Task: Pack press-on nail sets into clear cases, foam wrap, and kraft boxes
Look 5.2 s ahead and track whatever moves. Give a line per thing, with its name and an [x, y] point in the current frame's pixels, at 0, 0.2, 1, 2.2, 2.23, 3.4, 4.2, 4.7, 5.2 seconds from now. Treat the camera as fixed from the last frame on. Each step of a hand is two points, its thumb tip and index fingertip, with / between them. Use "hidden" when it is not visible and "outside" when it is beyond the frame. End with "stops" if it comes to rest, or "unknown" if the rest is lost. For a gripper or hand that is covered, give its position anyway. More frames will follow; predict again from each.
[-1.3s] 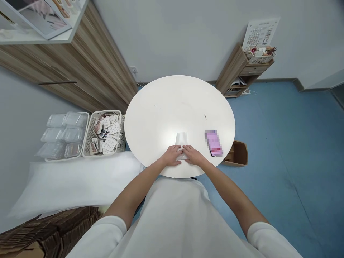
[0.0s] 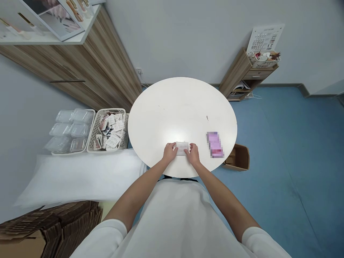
white foam-wrapped nail case: [182, 148] [182, 149] [182, 149] [141, 131] [141, 131] [139, 128] stops
brown kraft mailer box: hidden hidden outside outside outside outside outside outside [22, 257]
left hand: [177, 148]/[176, 144] [177, 149]/[175, 144] [175, 148]/[173, 147] [137, 134]/[136, 131] [137, 134]/[136, 130] [132, 133]/[128, 129] [145, 178]/[144, 172] [62, 254]/[63, 244] outside
right hand: [186, 150]/[190, 145] [188, 152]/[188, 147] [188, 148]/[189, 145] [147, 131]/[148, 130] [147, 130]/[147, 129] [149, 130]/[150, 129] [153, 165]/[153, 164] [93, 218]/[85, 215] [22, 249]/[6, 248]

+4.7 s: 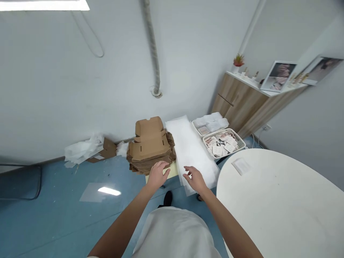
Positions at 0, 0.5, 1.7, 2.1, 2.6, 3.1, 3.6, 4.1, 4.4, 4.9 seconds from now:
brown kraft mailer box: [149, 142] [153, 142] [151, 138] [158, 137] [213, 158] [273, 221] [256, 225] stops
left hand: [169, 169]/[170, 165] [152, 157]/[151, 154] [147, 153]/[151, 151] [153, 154]/[148, 143] [198, 163]/[192, 149] [246, 200]/[247, 194] [245, 207]/[246, 203] [246, 207]/[245, 191] [241, 235]/[251, 228] [238, 220]/[241, 223]
right hand: [185, 174]/[183, 167] [165, 145]/[165, 139] [163, 135]/[165, 133] [172, 136]/[175, 132] [244, 178]/[246, 173] outside outside outside outside/[297, 252] [284, 244]/[288, 234]

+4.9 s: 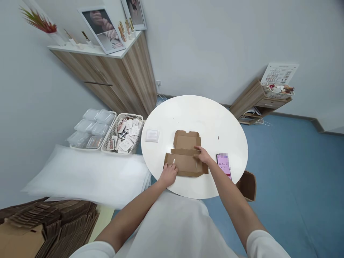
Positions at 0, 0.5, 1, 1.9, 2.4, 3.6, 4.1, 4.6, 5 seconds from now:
left hand: [174, 175]/[177, 172] [176, 171]/[177, 170] [180, 174]/[181, 155] [179, 175]/[182, 156] [166, 172]/[159, 159] [171, 170]/[168, 161] [170, 165]/[170, 164] [169, 166]/[169, 164] [174, 167]/[171, 159]
right hand: [195, 156]/[195, 147] [190, 177]/[193, 156] [191, 176]/[193, 156] [186, 178]/[186, 157] [185, 176]/[186, 156] [184, 177]/[183, 157] [185, 181]/[184, 158] [185, 182]/[184, 158] [187, 180]/[188, 157]

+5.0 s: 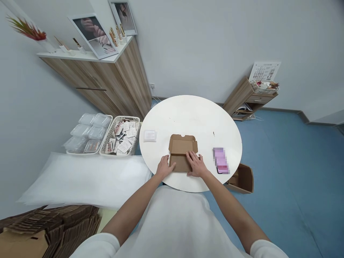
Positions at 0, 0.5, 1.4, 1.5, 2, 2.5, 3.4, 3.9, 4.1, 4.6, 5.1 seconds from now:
brown kraft mailer box: [183, 155] [182, 154] [184, 154] [183, 154] [182, 154] [183, 154] [182, 153] [187, 152] [191, 151] stops
left hand: [174, 164]/[170, 156] [176, 173]/[173, 152] [177, 172]/[174, 152] [177, 172]/[174, 152] [178, 172]/[174, 152] [179, 172]/[174, 152] [176, 168]/[172, 154] [178, 164]/[177, 159] [182, 163]/[180, 157] [182, 163]/[177, 158] [155, 156]/[152, 153]
right hand: [187, 175]/[187, 153] [188, 175]/[187, 153] [202, 162]/[199, 159] [205, 161]/[201, 160] [193, 162]/[193, 160] [195, 162]/[196, 157] [192, 162]/[195, 157] [200, 161]/[199, 160] [204, 159]/[202, 159] [204, 160]/[204, 159] [184, 164]/[182, 157]

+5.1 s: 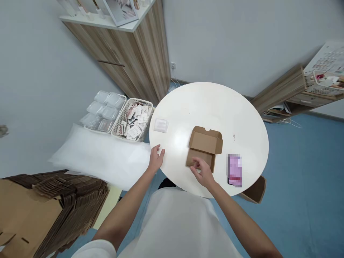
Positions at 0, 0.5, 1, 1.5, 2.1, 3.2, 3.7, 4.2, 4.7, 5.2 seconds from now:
white foam-wrapped nail case: [161, 125] [161, 125] [161, 126] [172, 138] [205, 161] [206, 164] [209, 162] stops
left hand: [163, 150]/[161, 145] [155, 127]/[151, 122] [157, 128]/[158, 126] [167, 140]/[165, 135] [195, 159]/[196, 154] [197, 157]/[195, 150] [193, 139]/[190, 137] [193, 137]/[193, 138] [193, 144]/[192, 136] [193, 146]/[194, 138]
right hand: [193, 168]/[192, 159] [165, 130]/[171, 127] [166, 130]/[167, 126] [178, 142]/[180, 138] [208, 165]/[209, 160] [210, 164]/[212, 160] [225, 148]/[223, 148] [222, 144]/[220, 144] [220, 152]/[220, 144] [218, 156]/[219, 146]

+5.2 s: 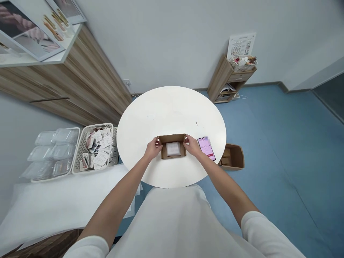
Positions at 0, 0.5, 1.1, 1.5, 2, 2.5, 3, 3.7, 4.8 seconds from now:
brown kraft mailer box: [173, 145] [173, 148] [173, 148] [172, 148] [172, 150] [172, 150] [174, 156] [173, 153] [173, 152]
left hand: [162, 146]/[161, 139] [162, 151]/[162, 144] [160, 158]/[164, 146] [165, 153]/[162, 148] [165, 156]/[161, 150] [163, 159]/[163, 152] [161, 156]/[162, 162] [165, 158]/[162, 155] [163, 153]/[162, 150]
right hand: [186, 144]/[183, 136] [185, 148]/[183, 140] [181, 156]/[182, 141] [184, 147]/[182, 143] [183, 153]/[185, 147] [184, 156]/[184, 148] [186, 149]/[187, 157] [184, 144]/[190, 151] [185, 149]/[184, 147]

